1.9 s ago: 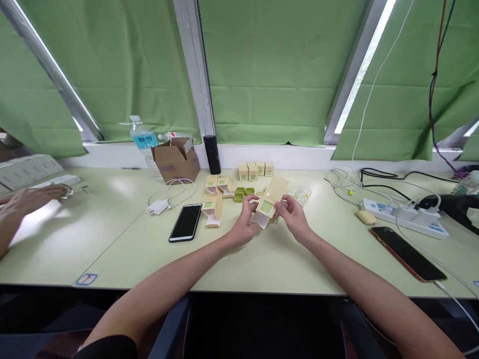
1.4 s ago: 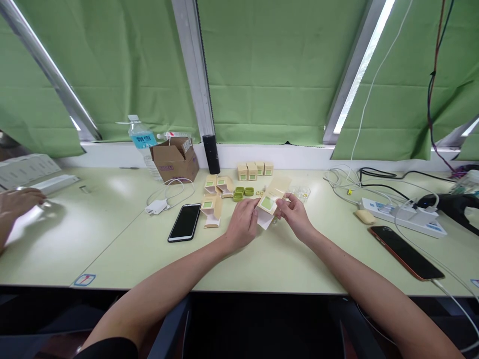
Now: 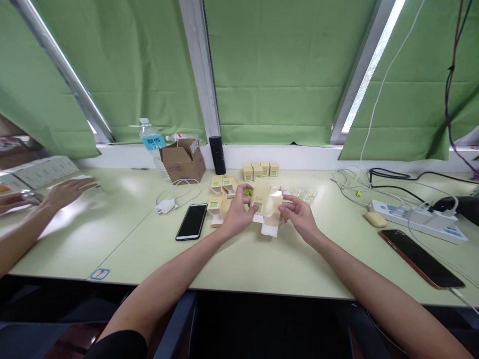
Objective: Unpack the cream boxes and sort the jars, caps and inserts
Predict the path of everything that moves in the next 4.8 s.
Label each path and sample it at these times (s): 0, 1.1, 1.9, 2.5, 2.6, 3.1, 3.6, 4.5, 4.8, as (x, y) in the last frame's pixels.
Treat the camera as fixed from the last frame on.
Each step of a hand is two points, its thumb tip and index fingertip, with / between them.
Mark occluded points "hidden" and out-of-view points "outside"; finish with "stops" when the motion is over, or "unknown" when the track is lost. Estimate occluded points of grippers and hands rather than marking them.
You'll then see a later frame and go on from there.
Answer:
cream carton with green label: (271, 211) (234, 211) (231, 207) (229, 204) stops
green square cap: hidden (278, 212) (277, 212) (277, 212) (277, 211) (276, 207) (261, 195) (263, 197) (263, 198)
small clear jar: hidden (277, 220) (276, 219) (277, 220) (278, 219) (278, 218) (277, 208) (314, 204) (313, 204)
left hand: (256, 206)/(252, 190) (229, 199)/(231, 194) (245, 208)/(249, 201) (275, 222)/(275, 203) (275, 222)/(274, 204) (274, 214)/(278, 201) (263, 197)/(259, 190) (266, 200)/(262, 192) (266, 201)/(262, 193)
right hand: (277, 206)/(278, 198) (284, 201)/(284, 196) (283, 208)/(281, 205) (281, 210)/(279, 212) (282, 207)/(280, 209) (280, 200)/(282, 203) (286, 211)/(281, 216) (322, 202)/(315, 199) (310, 202)/(305, 205)

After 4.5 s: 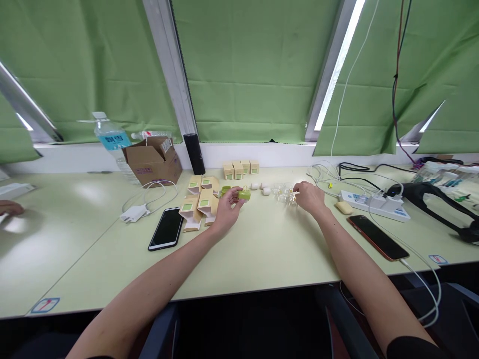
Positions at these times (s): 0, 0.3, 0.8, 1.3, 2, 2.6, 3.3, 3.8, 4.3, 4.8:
green square cap: (244, 195) (245, 196) (245, 196) (245, 196) (245, 196) (247, 206) (247, 210) stops
small white insert: hidden (299, 183) (295, 188) (291, 194) (284, 191) (257, 205) (256, 211) (254, 209) (256, 207) (266, 188)
left hand: (247, 199)/(243, 191) (247, 199)/(243, 191) (248, 199)/(244, 192) (247, 198)/(243, 191) (248, 199)/(244, 191) (256, 205)/(252, 207) (254, 209)/(257, 208) (250, 210)/(253, 218) (257, 213)/(257, 207) (253, 213)/(253, 210)
right hand: (300, 196)/(293, 194) (289, 197)/(285, 200) (277, 195)/(281, 200) (291, 200)/(291, 193) (283, 194)/(281, 189) (259, 208)/(255, 204) (257, 216)/(248, 208) (256, 214)/(249, 210) (258, 211)/(254, 208) (266, 190)/(267, 186)

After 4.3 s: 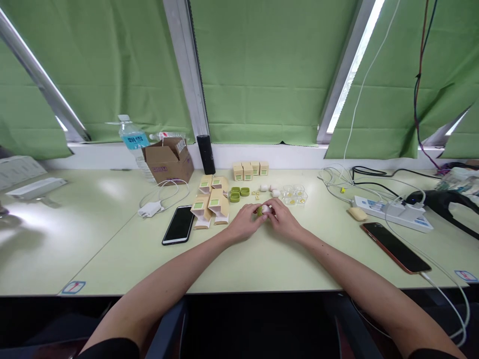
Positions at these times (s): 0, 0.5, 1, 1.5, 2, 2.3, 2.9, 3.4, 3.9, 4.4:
small white insert: (266, 208) (276, 190) stops
left hand: (266, 215)/(266, 208) (262, 214)/(261, 211) (258, 211)/(256, 203) (259, 210)/(258, 198) (260, 206)/(261, 196) (261, 205)/(259, 205) (263, 204)/(258, 207) (261, 204)/(257, 207) (258, 203)/(255, 197) (255, 207)/(258, 197)
right hand: (267, 212)/(263, 209) (276, 192)/(276, 188) (267, 194)/(264, 194) (273, 195)/(269, 189) (263, 210)/(259, 196) (264, 211)/(262, 195) (265, 209)/(262, 196) (262, 209)/(262, 197) (264, 208)/(264, 200) (263, 210)/(261, 202)

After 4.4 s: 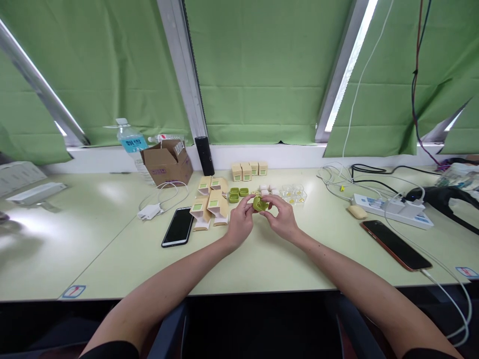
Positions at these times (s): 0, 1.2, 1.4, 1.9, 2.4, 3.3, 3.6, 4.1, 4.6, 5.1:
green square cap: (260, 204) (259, 212) (258, 212) (254, 214) (252, 214) (249, 197) (248, 198) stops
left hand: (254, 208)/(257, 197) (263, 220)/(263, 208) (262, 219)/(262, 210) (256, 220)/(255, 210) (248, 220)/(249, 221) (245, 202)/(246, 208) (241, 205)/(244, 208) (239, 198)/(243, 198) (225, 197)/(231, 198) (225, 197)/(229, 198)
right hand: (261, 210)/(259, 202) (265, 211)/(261, 215) (265, 210)/(262, 214) (271, 200)/(269, 202) (255, 198)/(251, 200) (255, 196)/(254, 199) (261, 196)/(258, 197) (261, 198)/(259, 199) (256, 197)/(254, 200) (268, 177)/(265, 175)

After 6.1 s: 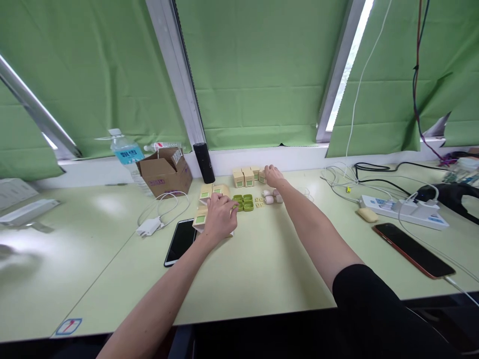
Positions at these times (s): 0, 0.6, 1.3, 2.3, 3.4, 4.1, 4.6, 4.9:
cream carton with green label: (263, 176) (268, 196) (272, 226) (271, 225) (268, 221) (251, 208) (262, 206) (267, 206)
clear jar with green cap: hidden hidden hidden hidden hidden (286, 211) (282, 228) (282, 232)
left hand: (236, 207)/(240, 207) (245, 208)/(244, 191) (274, 237)/(271, 221) (259, 233)/(267, 218) (261, 229)/(275, 213) (250, 218)/(253, 198) (259, 210)/(254, 199) (257, 207)/(262, 206)
right hand: (266, 179)/(265, 172) (276, 197)/(264, 181) (278, 222)/(274, 207) (286, 219)/(285, 203) (274, 224)/(276, 228) (289, 203)/(293, 208) (283, 217)/(278, 211) (275, 212)/(268, 208)

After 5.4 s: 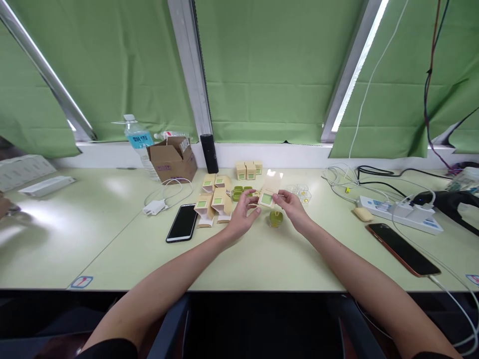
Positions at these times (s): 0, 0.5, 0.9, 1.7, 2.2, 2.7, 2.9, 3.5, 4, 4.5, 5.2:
cream carton with green label: (268, 192) (265, 194) (264, 193) (265, 196) (269, 194) (267, 197) (266, 200) (265, 200) (266, 206) (256, 197) (265, 182)
left hand: (262, 208)/(255, 192) (263, 210)/(256, 195) (261, 209)/(255, 196) (265, 212)/(254, 194) (261, 218)/(257, 196) (261, 208)/(256, 195) (259, 208)/(257, 196) (268, 217)/(260, 193) (263, 206)/(263, 209) (253, 196)/(250, 205) (250, 194)/(250, 201)
right hand: (272, 194)/(270, 194) (267, 200)/(267, 197) (265, 206)/(262, 200) (264, 206)/(263, 203) (273, 196)/(273, 204) (269, 200)/(269, 203) (269, 200)/(266, 200) (264, 207)/(264, 200) (266, 208)/(268, 202) (271, 201)/(276, 196) (280, 188)/(277, 191)

